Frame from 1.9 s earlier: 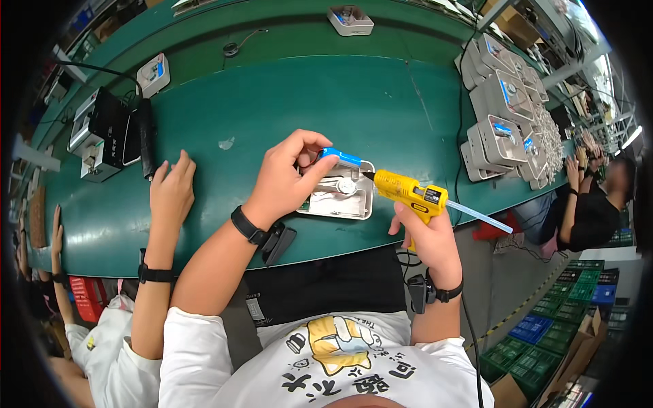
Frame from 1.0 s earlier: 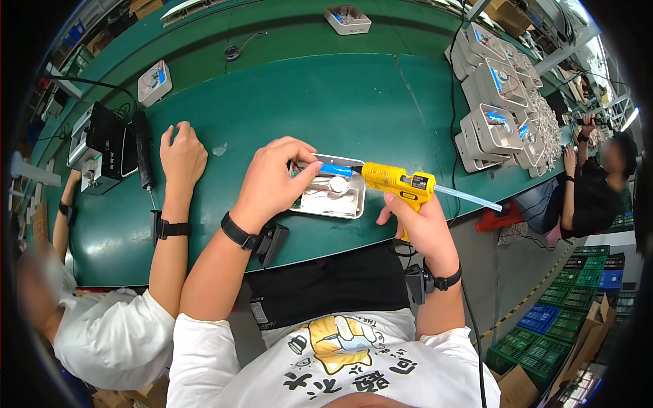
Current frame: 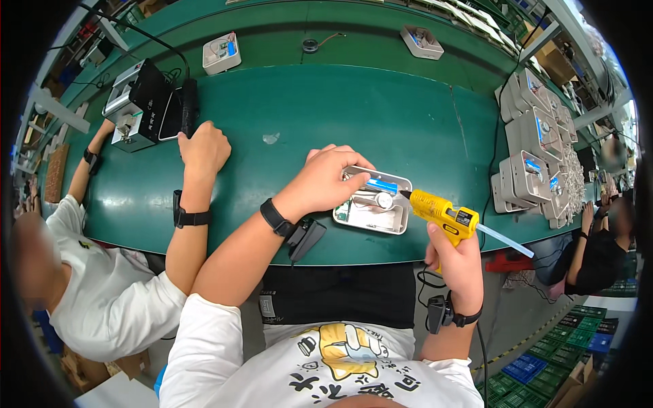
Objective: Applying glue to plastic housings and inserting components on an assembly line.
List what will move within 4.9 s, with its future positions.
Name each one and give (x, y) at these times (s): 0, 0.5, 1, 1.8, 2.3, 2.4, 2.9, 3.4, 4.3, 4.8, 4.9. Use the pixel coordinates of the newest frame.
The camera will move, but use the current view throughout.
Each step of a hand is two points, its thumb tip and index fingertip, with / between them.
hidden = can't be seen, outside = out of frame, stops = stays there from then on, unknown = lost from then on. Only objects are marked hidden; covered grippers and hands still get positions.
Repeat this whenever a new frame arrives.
yellow hot glue gun: (444, 215) (410, 201) (415, 195) (471, 209) (472, 206) (472, 205) (472, 201) (470, 202) (379, 191) (416, 203) (417, 203)
white plastic housing: (372, 203) (372, 207) (374, 207) (456, 51) stops
white plastic housing: (221, 53) (221, 53) (221, 53) (221, 53) (254, 42) (266, 36) (359, 200) (349, 207) stops
blue cylindrical battery: (380, 186) (371, 188) (371, 190) (453, 44) stops
blue cylindrical battery: (231, 48) (231, 48) (231, 48) (231, 48) (267, 34) (275, 26) (406, 211) (378, 216) (312, 161) (349, 186) (354, 187)
left hand: (364, 179)/(368, 173) (354, 187)/(373, 173) (341, 179)/(361, 169) (304, 63)/(301, 44) (238, 62)/(233, 53) (254, 55)/(246, 45) (337, 178)/(331, 164) (337, 184)/(334, 176) (319, 168)/(319, 157) (337, 184)/(333, 173) (340, 186)/(334, 175)
right hand: (428, 226)/(425, 220) (400, 217)/(395, 213) (404, 208)/(395, 199) (463, 215)/(453, 215) unknown

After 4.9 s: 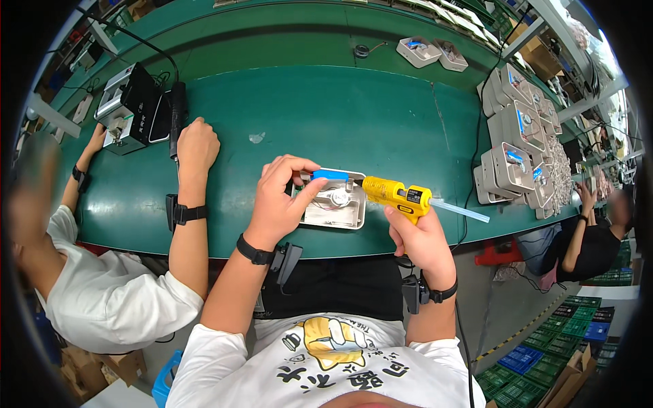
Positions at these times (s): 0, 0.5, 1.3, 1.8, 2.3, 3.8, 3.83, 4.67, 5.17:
yellow hot glue gun: (398, 196) (405, 201) (403, 202) (389, 200) (367, 195) (433, 195) (434, 196) (437, 198) (441, 196)
white plastic housing: (333, 200) (333, 200) (333, 200) (333, 200) (330, 200) (355, 31) stops
blue cylindrical battery: (330, 175) (336, 183) (337, 183) (335, 181) (326, 182) (341, 30) (341, 30) (341, 30) hidden
left hand: (323, 182)/(317, 172) (323, 183)/(319, 172) (320, 179)/(325, 169) (312, 183)/(327, 167) (307, 189)/(328, 169) (311, 133)/(315, 119) (312, 134)/(316, 120) (320, 138)/(320, 121) (322, 138)/(319, 122)
right hand: (387, 210)/(382, 206) (394, 211)/(387, 206) (393, 213)/(387, 208) (380, 212)/(373, 207) (358, 208)/(353, 206) (420, 204)/(412, 200) (420, 204)/(413, 200) (427, 211)/(420, 204) (435, 207)/(428, 206)

